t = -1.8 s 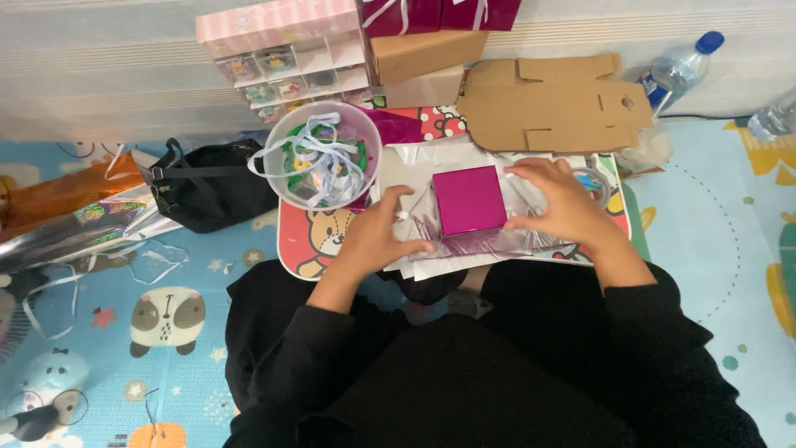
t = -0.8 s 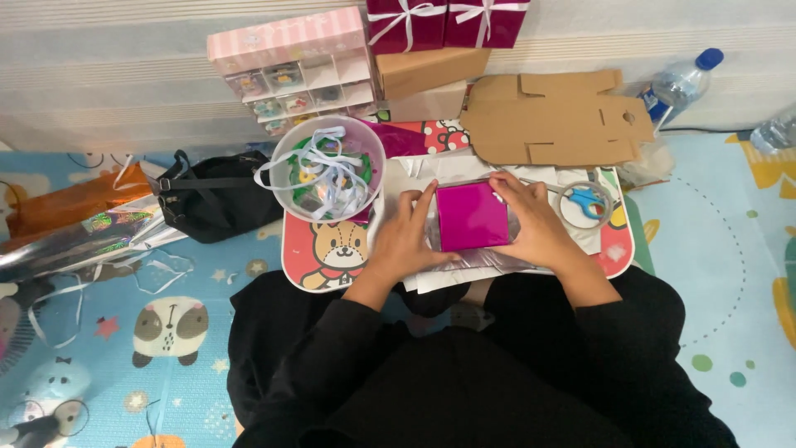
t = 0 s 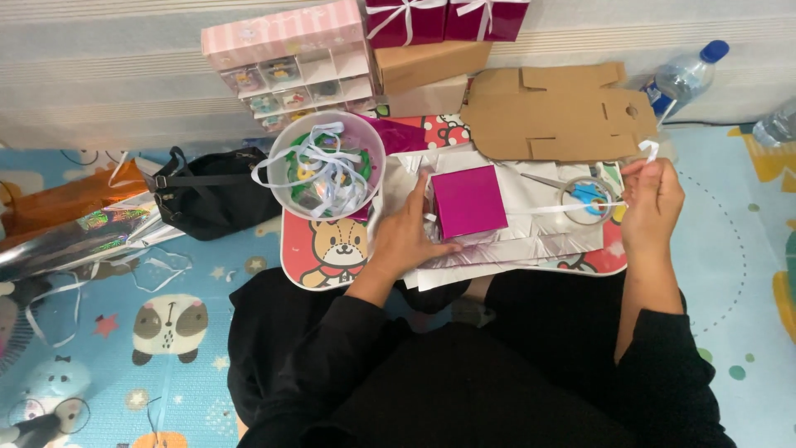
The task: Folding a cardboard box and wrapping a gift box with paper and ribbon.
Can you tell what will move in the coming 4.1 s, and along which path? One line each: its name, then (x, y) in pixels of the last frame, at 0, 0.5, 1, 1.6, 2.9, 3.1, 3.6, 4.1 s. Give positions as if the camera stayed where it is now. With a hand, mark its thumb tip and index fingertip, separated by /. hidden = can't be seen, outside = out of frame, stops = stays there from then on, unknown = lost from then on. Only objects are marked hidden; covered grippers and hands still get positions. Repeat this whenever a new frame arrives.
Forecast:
white ribbon: (566, 208) (547, 192) (445, 209) (506, 165) (459, 146) (440, 139) (449, 142) (479, 166)
left hand: (459, 253)/(422, 170) (411, 181)/(417, 118) (425, 169)/(430, 98) (419, 156)/(411, 87) (457, 158)/(462, 159) (438, 146)/(445, 147) (445, 155)/(451, 158) (468, 186)/(464, 161)
right hand: (651, 165)/(630, 175) (635, 137)/(618, 132) (460, 210)/(452, 211) (519, 169)/(512, 160) (462, 200)/(462, 201) (468, 205)/(470, 208) (511, 172)/(511, 170) (488, 154)/(492, 146)

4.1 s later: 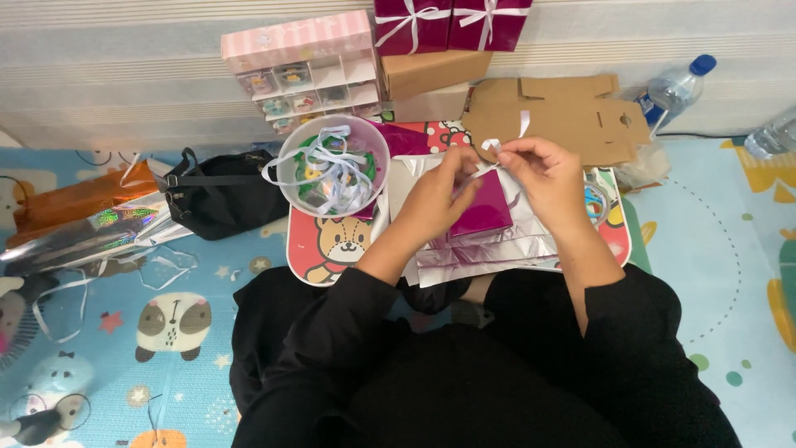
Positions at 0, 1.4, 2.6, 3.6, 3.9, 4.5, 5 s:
white ribbon: (488, 168) (483, 199) (479, 160) (481, 203) (477, 188) (476, 203) (475, 199)
left hand: (477, 186)/(473, 162) (479, 225)/(477, 201) (477, 181)/(476, 195) (472, 198)/(469, 199) (432, 186)/(436, 209) (442, 195)/(443, 214) (469, 236)/(462, 205)
right hand: (496, 156)/(500, 150) (494, 181)/(494, 177) (517, 194)/(519, 179) (486, 207)/(485, 207) (535, 164)/(528, 161) (527, 163)/(518, 165) (489, 195)/(492, 171)

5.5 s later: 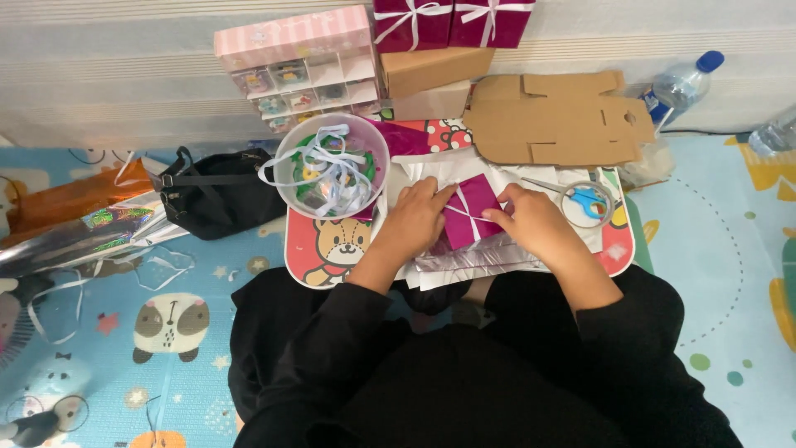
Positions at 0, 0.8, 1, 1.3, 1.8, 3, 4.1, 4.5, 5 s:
left hand: (444, 214)/(453, 189) (462, 251)/(455, 190) (462, 250)/(454, 188) (464, 236)/(458, 185) (442, 234)/(442, 233) (435, 214)/(439, 211) (470, 207)/(470, 205) (460, 211)/(471, 205) (461, 214)/(473, 202)
right hand: (487, 215)/(501, 205) (482, 209)/(496, 202) (471, 216)/(491, 202) (470, 220)/(489, 203) (471, 218)/(483, 211) (467, 214)/(479, 213) (489, 219)/(493, 216) (485, 208)/(478, 216) (468, 218)/(468, 207)

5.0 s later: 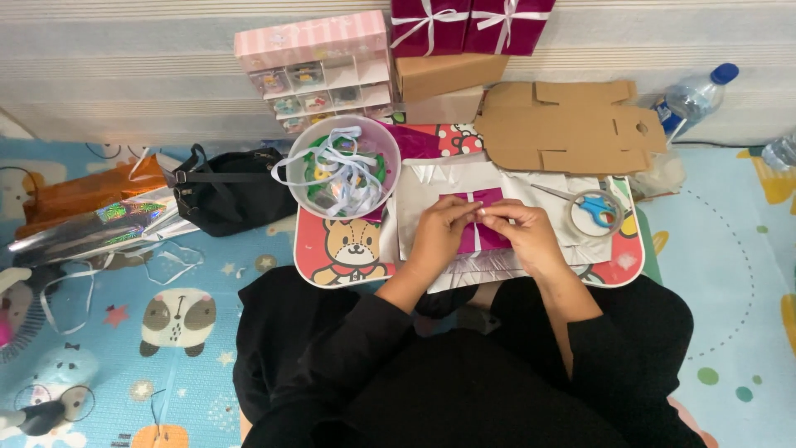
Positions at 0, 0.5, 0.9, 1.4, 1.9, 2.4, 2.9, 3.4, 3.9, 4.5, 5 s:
white ribbon: (476, 217) (476, 219) (472, 219) (473, 218) (473, 219) (474, 220) (475, 220) (472, 223) (462, 227) (476, 225) (476, 226)
left hand: (471, 218)/(484, 207) (470, 218)/(484, 205) (465, 222)/(463, 185) (468, 219)/(455, 174) (473, 223)/(466, 208) (477, 226)/(470, 224) (462, 231)/(456, 232) (451, 241)/(448, 239) (452, 236)/(447, 230) (468, 222)/(463, 217) (476, 211)/(488, 212)
right hand: (478, 222)/(478, 211) (479, 221)/(479, 213) (472, 221)/(472, 217) (484, 219)/(476, 217) (482, 224)/(482, 221) (480, 225)/(480, 220) (490, 210)/(485, 205) (492, 209)/(501, 210) (466, 230)/(464, 226) (479, 234)/(482, 233) (471, 252)/(474, 241)

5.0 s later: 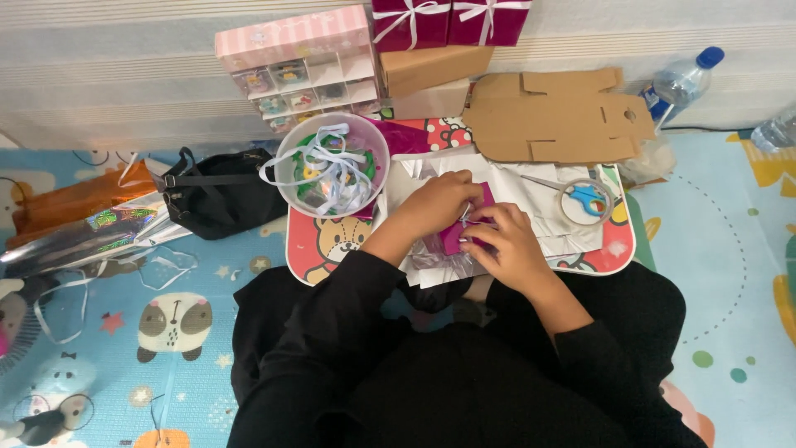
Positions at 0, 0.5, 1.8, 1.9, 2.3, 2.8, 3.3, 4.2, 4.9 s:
magenta wrapped gift box: (465, 220) (468, 220) (472, 212) (472, 210) (482, 200) (289, 14) (334, 1) stops
white ribbon: (465, 219) (471, 220) (470, 213) (471, 212) (479, 211) (305, 25) outside outside outside
left hand: (465, 203)/(477, 204) (466, 208)/(473, 204) (438, 223)/(432, 177) (444, 223)/(431, 202) (463, 230)/(442, 184) (281, 53)/outside outside (464, 240)/(461, 208) (462, 244)/(455, 209)
right hand: (461, 245)/(464, 234) (469, 235)/(477, 236) (499, 216)/(493, 199) (508, 209)/(512, 194) (515, 214)/(520, 198) (493, 229)/(491, 220) (493, 232)/(491, 225) (483, 227)/(480, 224) (494, 214)/(506, 192)

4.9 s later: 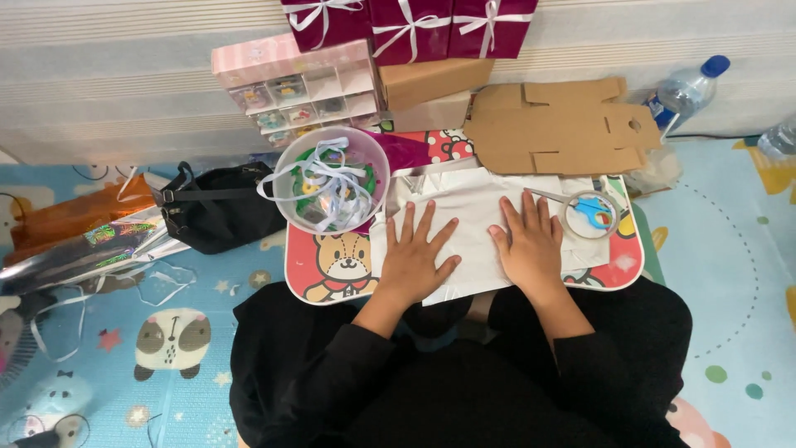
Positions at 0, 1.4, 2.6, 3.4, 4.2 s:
clear plastic tub of ribbons: (331, 180) (329, 177) (347, 174) stops
left hand: (460, 257)/(453, 221) (383, 206)/(381, 188) (386, 217)/(386, 210) (462, 249)/(456, 217) (460, 247)/(452, 216)
right hand: (492, 227)/(504, 204) (503, 225)/(517, 202) (405, 234)/(401, 222) (568, 219)/(590, 198) (565, 185)/(579, 159)

